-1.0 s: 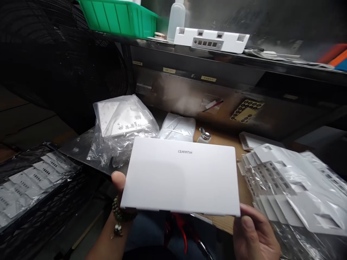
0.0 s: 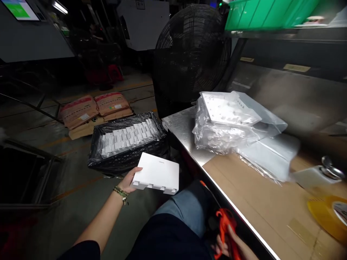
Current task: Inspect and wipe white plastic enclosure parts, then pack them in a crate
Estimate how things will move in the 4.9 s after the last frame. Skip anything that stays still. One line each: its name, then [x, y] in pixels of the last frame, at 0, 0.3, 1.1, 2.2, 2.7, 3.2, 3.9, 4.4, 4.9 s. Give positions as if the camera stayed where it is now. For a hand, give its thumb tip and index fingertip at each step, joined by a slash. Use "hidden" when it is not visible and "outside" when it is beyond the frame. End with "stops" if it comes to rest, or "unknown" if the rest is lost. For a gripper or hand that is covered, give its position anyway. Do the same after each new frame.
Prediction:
white plastic enclosure cover: [157, 173] [159, 174] [164, 169] [226, 188] [282, 203] [272, 204] [309, 215] [321, 233] [263, 183]
red air blow gun: [225, 230] [202, 224] [209, 226] [221, 240] [230, 243] stops
left hand: [146, 170]/[152, 167] [156, 171]/[159, 170] [153, 165]/[157, 163] [187, 156]/[197, 160] [233, 156]/[251, 168] [227, 158]/[241, 172] [257, 166]/[255, 170] [246, 157]/[260, 167] [248, 168]/[250, 165]
right hand: [228, 224]/[218, 236] [197, 228]/[202, 233] [207, 227]/[210, 235] [231, 233]/[227, 239] outside outside outside outside outside

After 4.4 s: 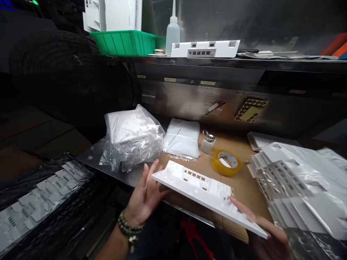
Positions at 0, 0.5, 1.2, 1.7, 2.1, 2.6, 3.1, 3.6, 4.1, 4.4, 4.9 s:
white plastic enclosure cover: [203, 193] [175, 175] [180, 175] [175, 175] [174, 174] [183, 168] [174, 175] [173, 177] [172, 178] [175, 192] [187, 199]
small white wiping pad: [225, 162] [226, 161] [158, 203] [166, 206] [171, 208] [190, 197] [231, 193] [229, 194] [247, 193] [246, 177] [239, 173]
left hand: [149, 165]/[166, 165] [158, 171]/[166, 164] [172, 178]/[174, 153] [171, 183]/[160, 150] [174, 184]/[157, 151] [167, 182]/[157, 150] [147, 187]/[143, 154] [147, 189]/[146, 157] [142, 186]/[154, 154] [146, 201]/[151, 165] [155, 211]/[166, 173]
right hand: [246, 231]/[247, 222] [228, 162]/[227, 162] [168, 208]/[157, 200] [179, 210]/[166, 202] [184, 212]/[172, 204] [201, 204]/[194, 196] [237, 199]/[232, 192] [235, 202]/[231, 194] [252, 198]/[250, 192] [250, 183]/[250, 177] [241, 178]/[242, 172]

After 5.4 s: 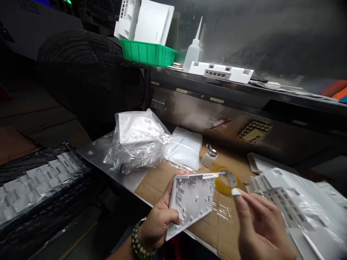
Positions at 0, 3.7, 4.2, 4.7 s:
white plastic enclosure cover: [192, 201] [91, 219] [114, 222] [149, 226]
red air blow gun: hidden hidden [171, 256] [177, 252]
small white wiping pad: [236, 192] [228, 179] stops
left hand: [179, 226]/[179, 173] [95, 229]/[94, 224] unknown

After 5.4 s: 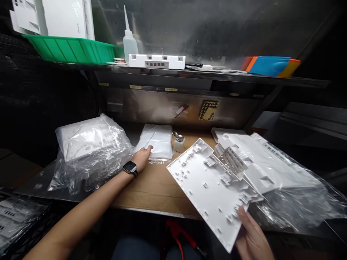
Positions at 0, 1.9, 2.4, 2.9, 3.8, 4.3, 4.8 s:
white plastic enclosure cover: [213, 189] [209, 187] [209, 185] [210, 183] [244, 163] [269, 150] [267, 153]
clear plastic bag: [155, 142] [177, 174] [177, 162] [177, 156] [210, 208] [289, 156] [283, 164]
left hand: [153, 153]/[153, 150] [172, 169]/[178, 160] [166, 157]/[176, 142] [168, 169]/[187, 156] outside unknown
right hand: [237, 205]/[228, 196] [207, 202]/[209, 193] unknown

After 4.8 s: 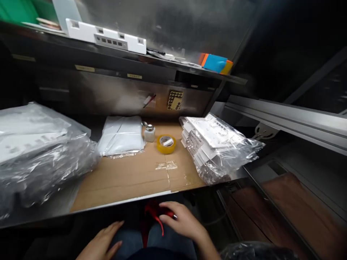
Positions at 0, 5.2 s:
right hand: [168, 214]/[168, 215] outside

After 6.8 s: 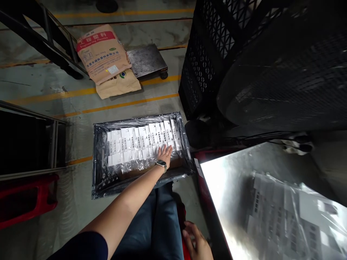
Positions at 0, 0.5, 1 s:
right hand: [185, 231]/[183, 225] [186, 254]/[186, 238] outside

